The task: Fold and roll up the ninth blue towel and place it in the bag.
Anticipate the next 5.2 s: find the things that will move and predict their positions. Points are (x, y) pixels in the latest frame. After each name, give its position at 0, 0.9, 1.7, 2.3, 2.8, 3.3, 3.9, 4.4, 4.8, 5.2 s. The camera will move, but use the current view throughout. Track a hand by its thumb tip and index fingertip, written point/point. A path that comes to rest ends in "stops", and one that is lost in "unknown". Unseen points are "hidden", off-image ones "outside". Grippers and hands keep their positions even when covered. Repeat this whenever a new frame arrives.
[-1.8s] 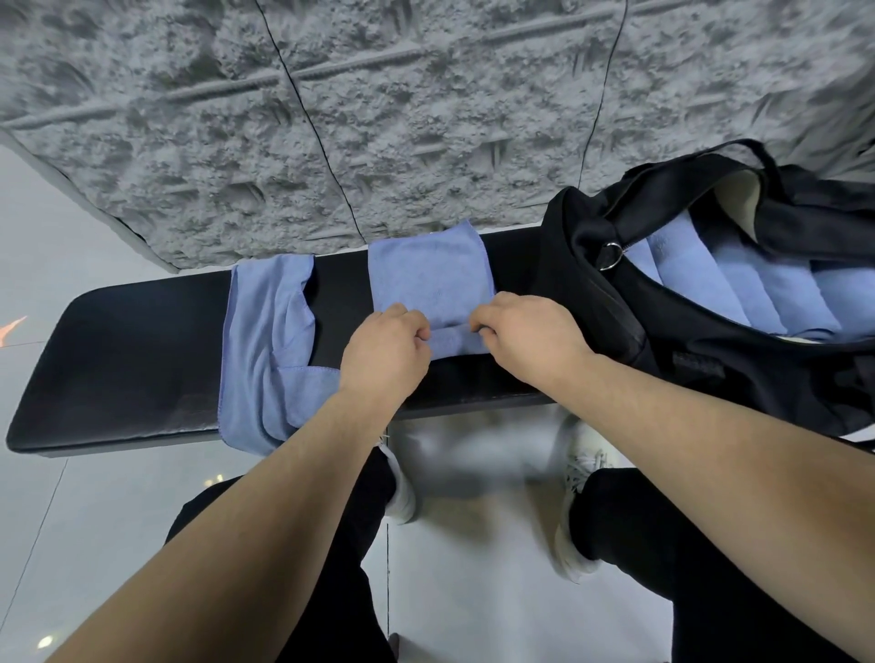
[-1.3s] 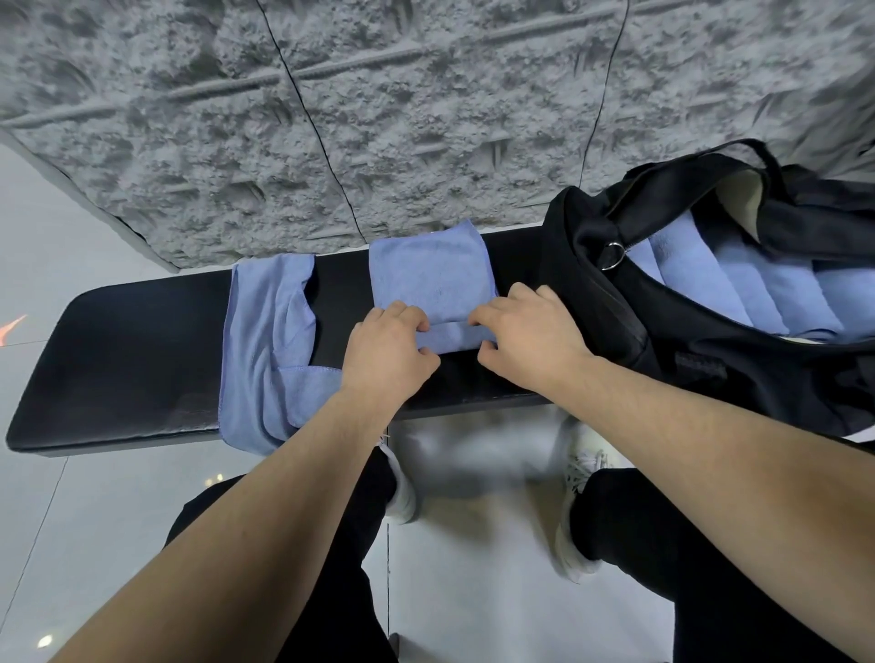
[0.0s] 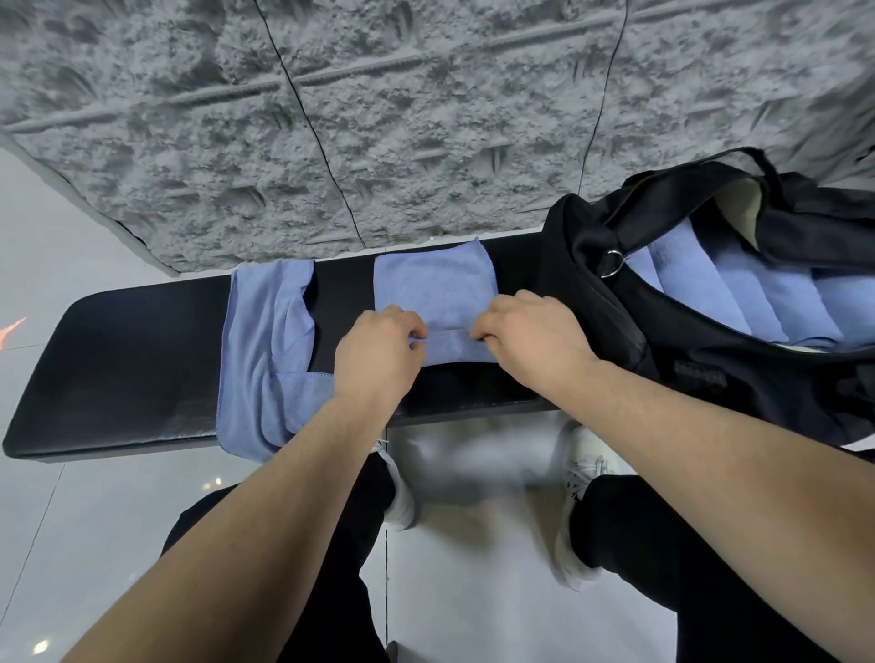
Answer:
blue towel: (436, 305) (444, 322) (443, 321) (443, 320) (447, 333) (447, 333) (448, 333) (453, 343) stops
left hand: (409, 337)/(419, 329) (420, 354)/(424, 348) (410, 343)/(418, 331) (421, 357)/(423, 325) (432, 354)/(427, 347) (425, 351)/(422, 335) (435, 364)/(424, 345) (436, 357)/(426, 341) (442, 353)/(431, 348) (434, 350)/(429, 345)
right hand: (488, 326)/(467, 328) (482, 350)/(483, 340) (495, 345)/(468, 342) (485, 363)/(473, 341) (473, 356)/(474, 355) (481, 350)/(473, 346) (477, 372)/(469, 346) (470, 365)/(472, 356) (463, 364)/(472, 356) (468, 378)/(460, 349)

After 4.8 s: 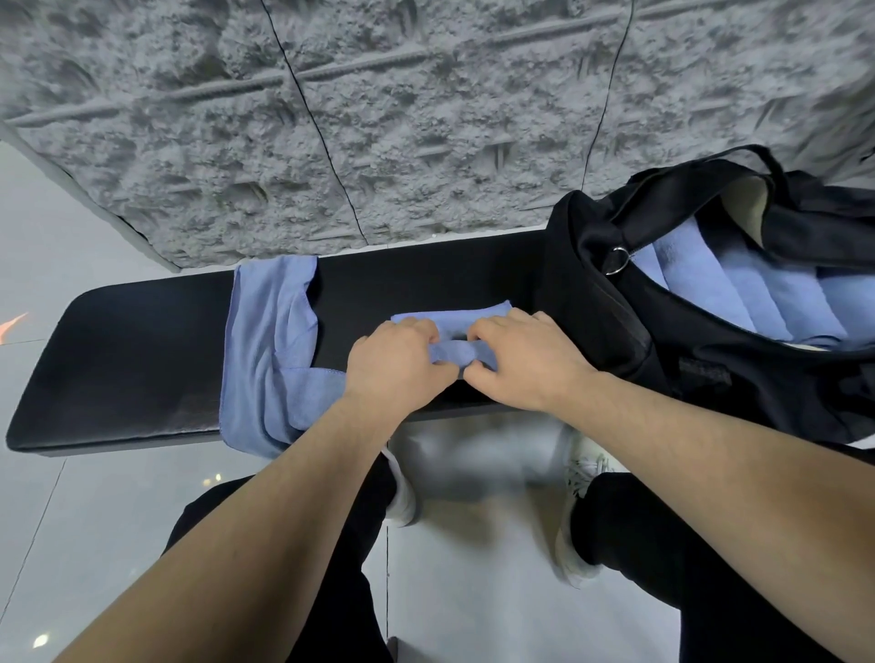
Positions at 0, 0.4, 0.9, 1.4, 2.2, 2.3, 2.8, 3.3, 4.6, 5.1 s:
blue towel: (455, 342) (452, 345) (454, 348) (457, 346) (460, 342) (461, 343) (463, 349) (461, 352) (500, 302) (538, 300)
left hand: (446, 350)/(434, 344) (437, 347)/(433, 341) (446, 370)/(442, 329) (455, 347)/(450, 327) (448, 348)/(449, 313) (446, 354)/(452, 313) (454, 350)/(449, 351) (454, 367)/(452, 329) (474, 303)/(480, 259) (547, 245)/(487, 246)
right hand: (466, 360)/(476, 352) (471, 375)/(463, 346) (468, 358)/(463, 337) (467, 356)/(459, 332) (469, 356)/(462, 330) (470, 353)/(461, 329) (470, 377)/(464, 339) (472, 371)/(479, 362) (486, 337)/(515, 280) (543, 319)/(541, 261)

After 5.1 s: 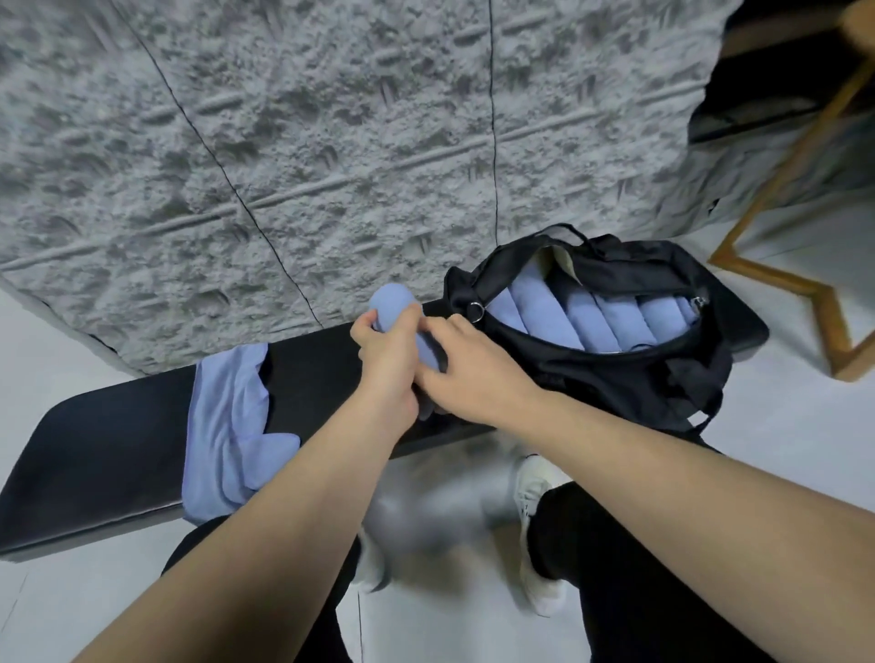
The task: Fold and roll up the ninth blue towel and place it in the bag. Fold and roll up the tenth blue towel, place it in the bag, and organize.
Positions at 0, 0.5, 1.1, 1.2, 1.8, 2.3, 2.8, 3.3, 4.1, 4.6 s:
blue towel: (418, 344) (548, 322) (629, 331) (622, 320) (580, 303) (582, 295) (584, 302) stops
blue towel with printed logo: (230, 435) (230, 435) (230, 435) (230, 435) (230, 435) (230, 435) (230, 435) (230, 435) (243, 429) (310, 415)
left hand: (418, 306)/(383, 312) (547, 270)/(537, 286) (561, 284)/(574, 299) (559, 271)/(552, 244) (570, 286)/(576, 257) (578, 312)/(589, 284) (527, 326)/(524, 315) (362, 365)/(371, 339) (250, 424)/(240, 407) (301, 404)/(310, 375)
right hand: (412, 355)/(412, 316) (545, 274)/(536, 279) (618, 295)/(615, 311) (617, 286)/(610, 301) (579, 284)/(582, 263) (597, 291)/(585, 286) (551, 275)/(549, 300) (380, 309)/(390, 330) (305, 398)/(300, 413) (316, 398)/(320, 407)

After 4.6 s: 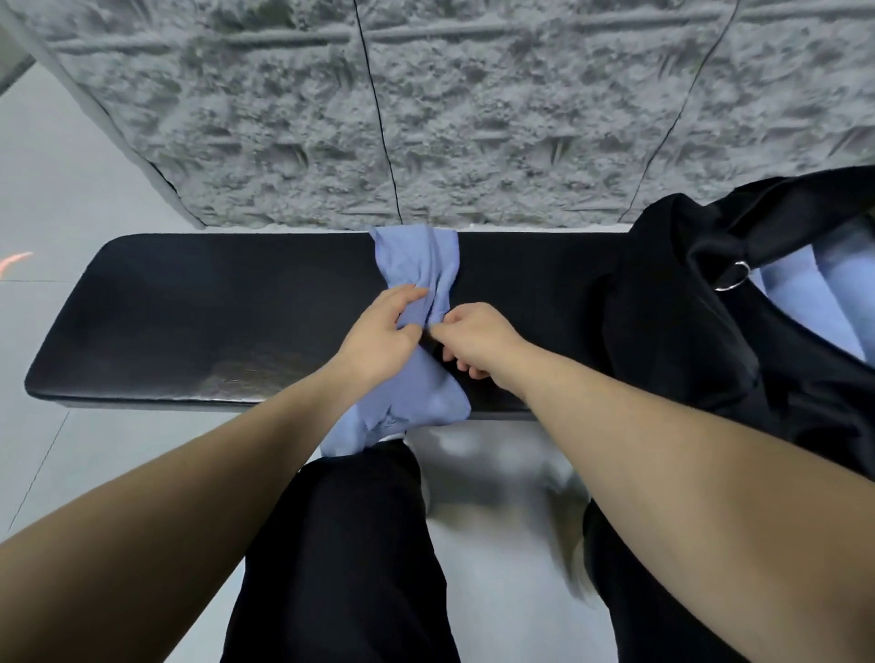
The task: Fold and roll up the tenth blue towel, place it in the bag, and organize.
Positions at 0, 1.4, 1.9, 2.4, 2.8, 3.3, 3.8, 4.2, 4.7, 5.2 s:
blue towel with printed logo: (414, 342) (481, 331) (497, 333) (487, 328) (494, 317) (519, 318) (507, 316) (516, 319) (514, 335) (518, 338)
left hand: (409, 328)/(424, 292) (443, 324)/(439, 325) (447, 338)/(430, 299) (423, 296)/(423, 271) (509, 413)/(491, 339) (422, 363)/(452, 353) (435, 374)/(420, 368) (390, 364)/(405, 362) (405, 400)/(401, 396) (422, 394)/(420, 382)
right hand: (433, 327)/(438, 341) (516, 324)/(531, 332) (607, 337)/(589, 323) (577, 333)/(540, 304) (592, 315)/(577, 280) (626, 346)/(580, 343) (605, 373)/(637, 393) (574, 401)/(613, 367) (607, 402)/(573, 377) (617, 405)/(606, 397)

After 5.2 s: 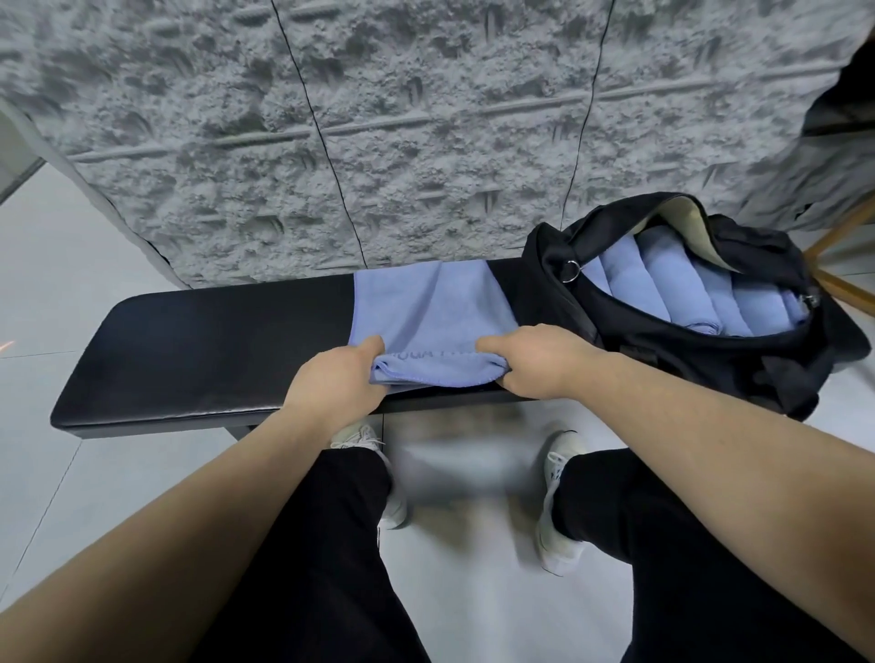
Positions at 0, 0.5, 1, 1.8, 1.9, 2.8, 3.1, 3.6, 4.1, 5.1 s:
blue towel with printed logo: (431, 328) (428, 333) (428, 337) (438, 361) (437, 360) (434, 355) (437, 352) (440, 351) (444, 348) (440, 355)
left hand: (367, 379)/(364, 368) (379, 394)/(365, 395) (352, 384)/(365, 371) (391, 358)/(382, 357) (386, 351)/(384, 358) (378, 322)/(386, 337) (350, 309)/(364, 321) (355, 302)/(358, 308) (355, 297)/(359, 301) (341, 300)/(353, 291)
right hand: (507, 369)/(500, 364) (504, 384)/(519, 384) (501, 387)/(500, 382) (490, 331)/(504, 339) (498, 334)/(511, 343) (487, 311)/(497, 318) (486, 307)/(499, 316) (485, 277)/(495, 285) (482, 262)/(485, 263) (459, 264)/(456, 263)

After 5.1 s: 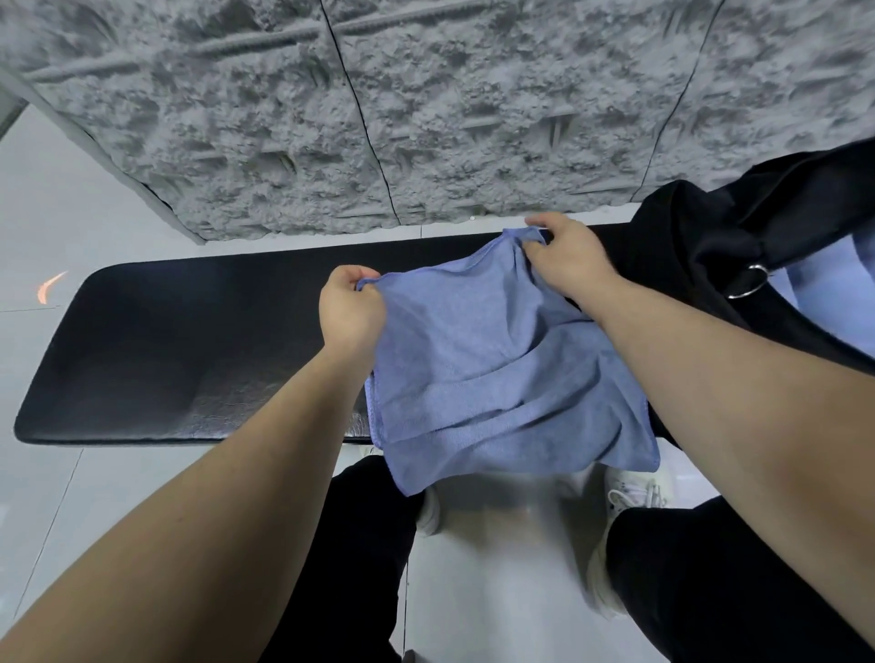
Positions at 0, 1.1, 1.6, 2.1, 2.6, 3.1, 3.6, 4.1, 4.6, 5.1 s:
blue towel with printed logo: (495, 366) (505, 384) (515, 432) (505, 438) (492, 412) (467, 398) (408, 202) (420, 220) (450, 438) (454, 411)
left hand: (361, 288)/(378, 276) (389, 291)/(437, 269) (500, 316)/(511, 326) (515, 314)/(522, 318) (380, 315)/(409, 282) (247, 288)/(247, 291) outside (161, 215)/(120, 216) (246, 458)/(248, 462) (282, 388)/(289, 394)
right hand: (528, 236)/(522, 233) (503, 280)/(531, 270) (508, 313)/(533, 313) (505, 331)/(523, 325) (584, 264)/(595, 272) (655, 217)/(638, 211) outside (712, 113)/(708, 122) (705, 406)/(687, 421) (645, 344)/(634, 351)

